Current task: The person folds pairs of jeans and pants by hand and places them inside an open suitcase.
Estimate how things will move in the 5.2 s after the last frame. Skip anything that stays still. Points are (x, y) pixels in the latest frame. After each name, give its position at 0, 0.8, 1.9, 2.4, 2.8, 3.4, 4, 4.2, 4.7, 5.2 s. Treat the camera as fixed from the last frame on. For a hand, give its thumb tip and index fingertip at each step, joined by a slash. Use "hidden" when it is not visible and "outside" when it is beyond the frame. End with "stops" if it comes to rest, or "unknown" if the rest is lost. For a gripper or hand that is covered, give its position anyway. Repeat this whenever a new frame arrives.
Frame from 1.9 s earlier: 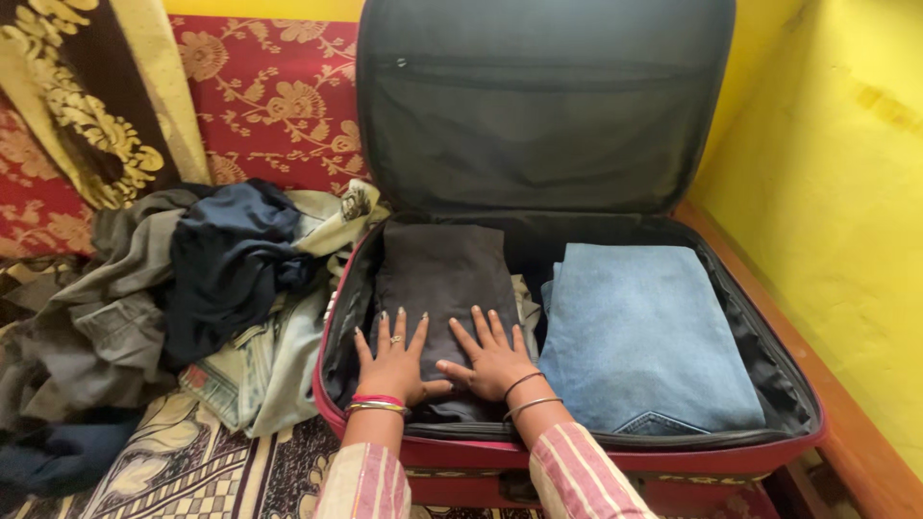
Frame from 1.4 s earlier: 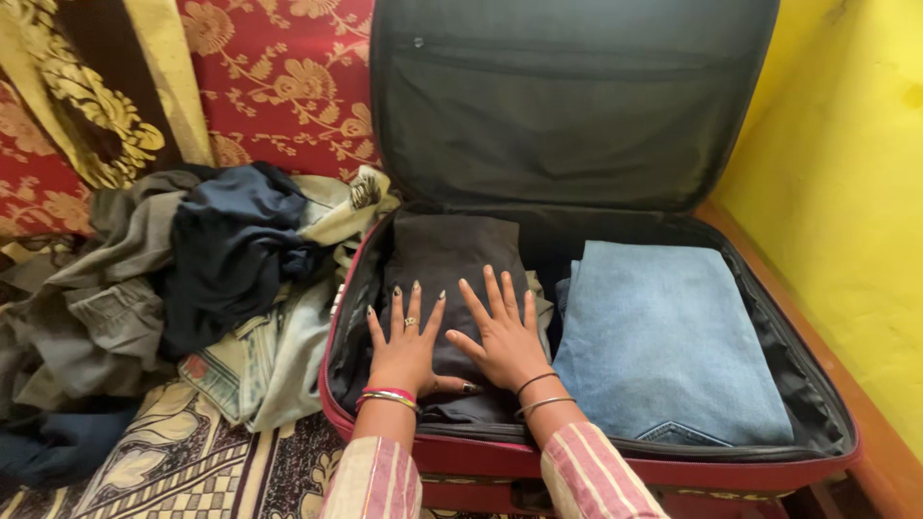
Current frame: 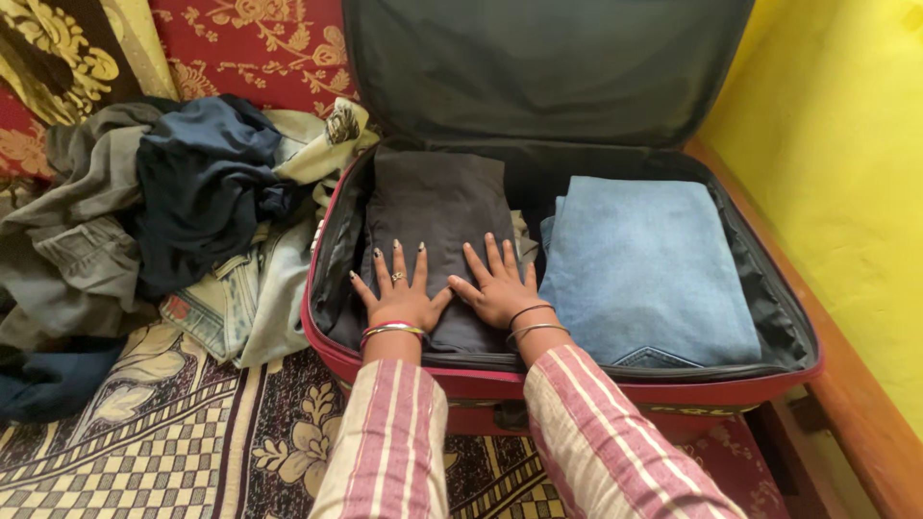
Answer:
left hand: (450, 290)/(419, 247) (447, 290)/(405, 248) (450, 300)/(417, 238) (443, 299)/(419, 237) (454, 309)/(422, 241) (455, 337)/(422, 255) (456, 352)/(424, 261) (458, 348)/(422, 260) (495, 244)/(462, 170) (611, 229)/(577, 173)
right hand: (451, 286)/(467, 244) (455, 282)/(478, 243) (436, 286)/(450, 232) (433, 299)/(448, 241) (438, 291)/(451, 245) (431, 309)/(449, 253) (437, 326)/(453, 261) (444, 311)/(460, 263) (512, 226)/(530, 168) (624, 227)/(652, 177)

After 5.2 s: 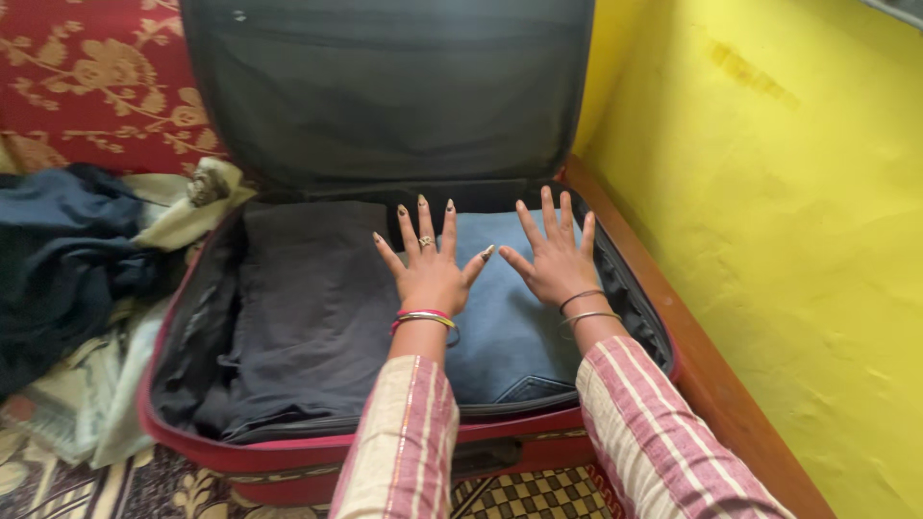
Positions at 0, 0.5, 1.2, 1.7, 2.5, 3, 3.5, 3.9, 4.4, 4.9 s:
dark navy pants: (61, 259) (61, 259) (61, 259) (61, 259) (61, 259) (61, 259) (61, 259) (61, 259) (61, 259) (123, 269)
left hand: (487, 254)/(450, 203) (520, 293)/(491, 249) (513, 294)/(483, 249) (517, 290)/(482, 241) (514, 290)/(486, 249) (487, 267)/(458, 228) (345, 232)/(296, 178) (137, 243)/(53, 172) (3, 283)/outside outside
right hand: (501, 251)/(521, 201) (517, 271)/(538, 227) (506, 275)/(515, 233) (512, 263)/(532, 217) (514, 265)/(533, 222) (490, 249)/(501, 200) (397, 201)/(406, 135) (232, 193)/(235, 123) (70, 250)/(28, 159) (29, 259)/outside

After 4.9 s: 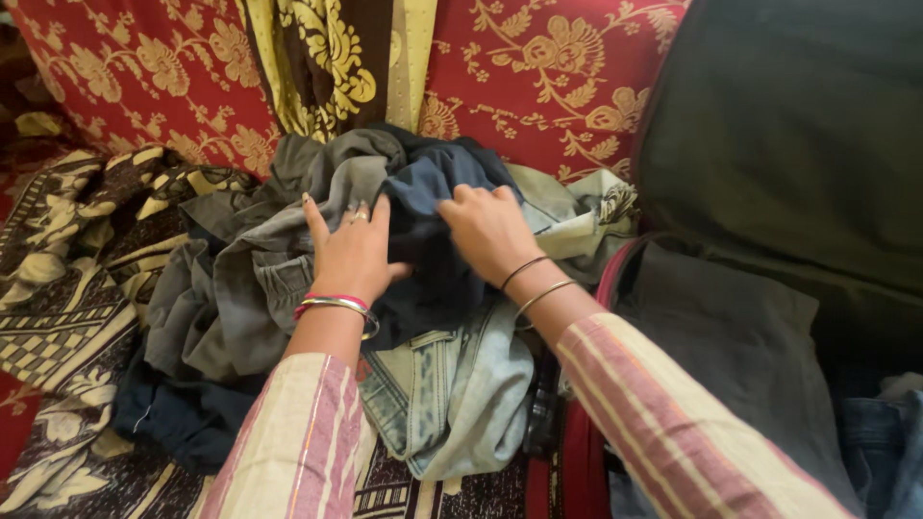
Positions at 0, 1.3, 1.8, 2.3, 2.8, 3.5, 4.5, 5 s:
dark navy pants: (430, 238) (548, 194) (760, 205) outside outside outside outside (901, 368)
left hand: (402, 279)/(379, 199) outside/(561, 40) unknown
right hand: (455, 239)/(429, 184) outside unknown

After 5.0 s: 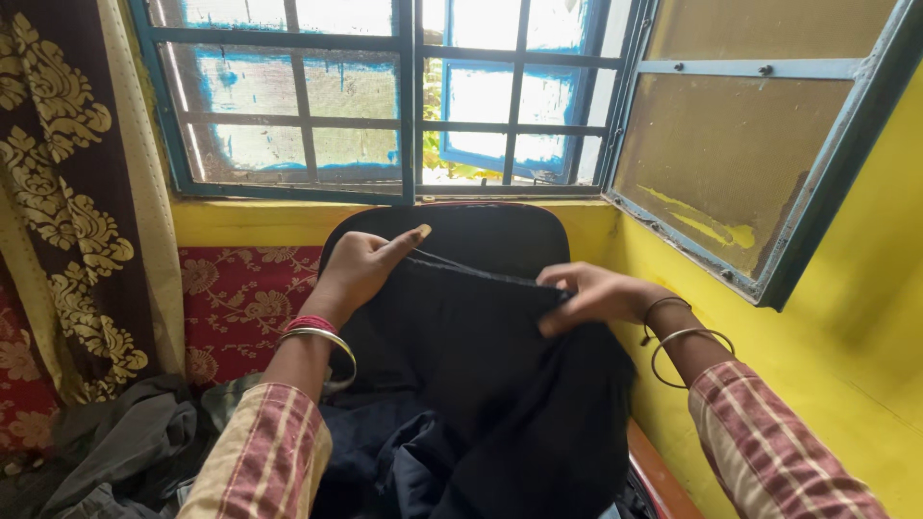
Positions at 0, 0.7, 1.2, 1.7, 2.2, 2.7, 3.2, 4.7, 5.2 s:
dark navy pants: (490, 396) (490, 408) (467, 361) (487, 410) (496, 400) (494, 398) (494, 400) (526, 393) (511, 346)
left hand: (415, 231)/(371, 276) (400, 289)/(384, 284) (383, 240)/(368, 254) (389, 290)/(367, 308) (487, 223)/(477, 245) (493, 227)/(485, 261) (517, 251)/(513, 255) (540, 244)/(527, 256) (500, 295)/(480, 280)
right hand: (552, 311)/(544, 290) (580, 315)/(582, 319) (585, 264)/(580, 251) (596, 313)/(589, 302) (514, 238)/(506, 235) (514, 239)/(504, 223) (508, 268)/(503, 220) (528, 297)/(528, 277) (575, 177)/(578, 146)

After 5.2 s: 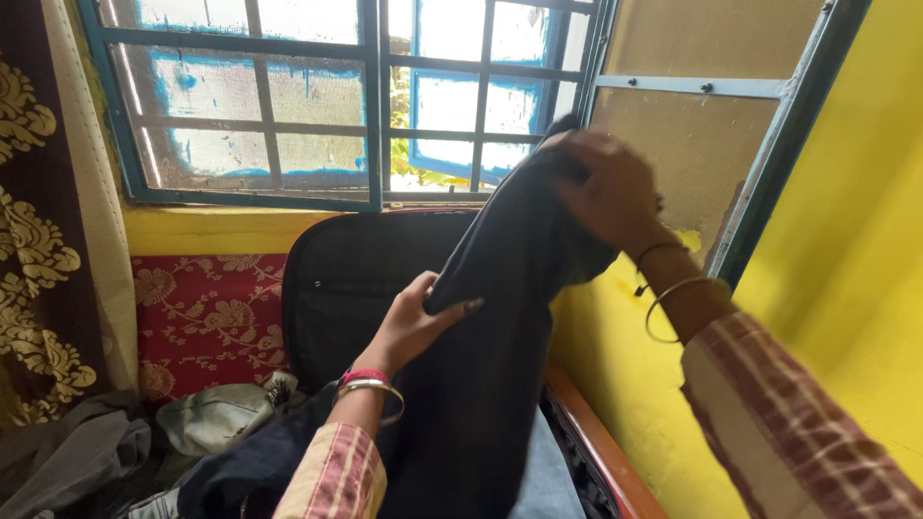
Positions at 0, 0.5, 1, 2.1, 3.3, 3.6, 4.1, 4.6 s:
dark navy pants: (483, 353) (482, 335) (504, 337) (505, 360) (507, 317) (527, 322) (536, 300) (490, 375)
left hand: (472, 303)/(453, 287) (417, 277)/(403, 266) (418, 330)/(432, 323) (485, 233)/(474, 217) (429, 318)/(446, 309) (455, 367)/(456, 366) (456, 414)/(434, 391) (385, 311)/(387, 323)
right hand: (543, 186)/(546, 156) (626, 140)/(645, 120) (616, 133)/(629, 113) (508, 260)/(492, 193) (603, 160)/(606, 131) (619, 151)/(622, 121) (646, 146)/(648, 136) (617, 220)/(654, 188)

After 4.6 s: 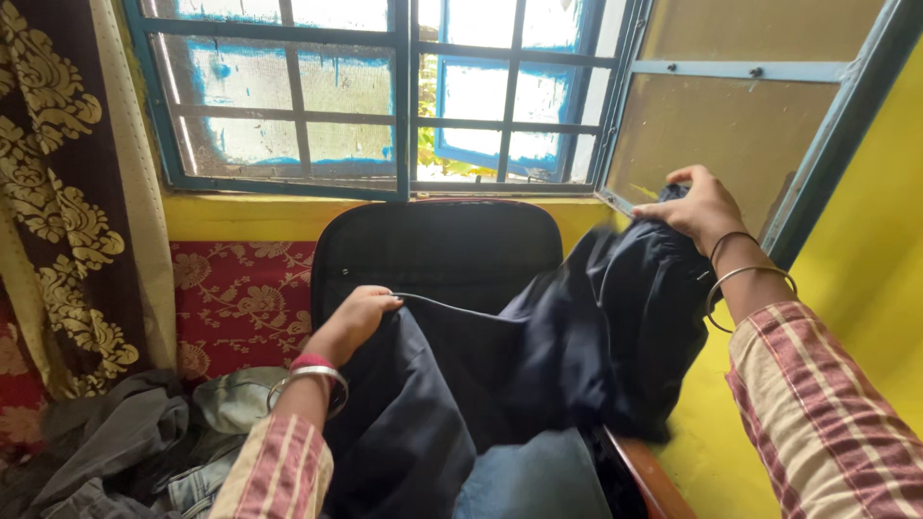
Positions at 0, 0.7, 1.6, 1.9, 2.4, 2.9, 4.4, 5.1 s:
dark navy pants: (505, 368) (486, 398) (497, 360) (514, 339) (516, 329) (479, 415) (485, 373) (536, 260)
left hand: (401, 301)/(402, 312) (479, 282)/(485, 275) (470, 323)/(459, 248) (453, 322)/(436, 277) (468, 308)/(463, 309) (331, 251)/(313, 261) (489, 265)/(439, 232) (428, 395)/(408, 422)
right hand: (639, 214)/(678, 182) (505, 306)/(470, 265) (526, 254)/(513, 230) (551, 232)/(542, 209) (572, 214)/(556, 196) (621, 214)/(655, 188) (512, 257)/(518, 203) (608, 89)/(631, 16)

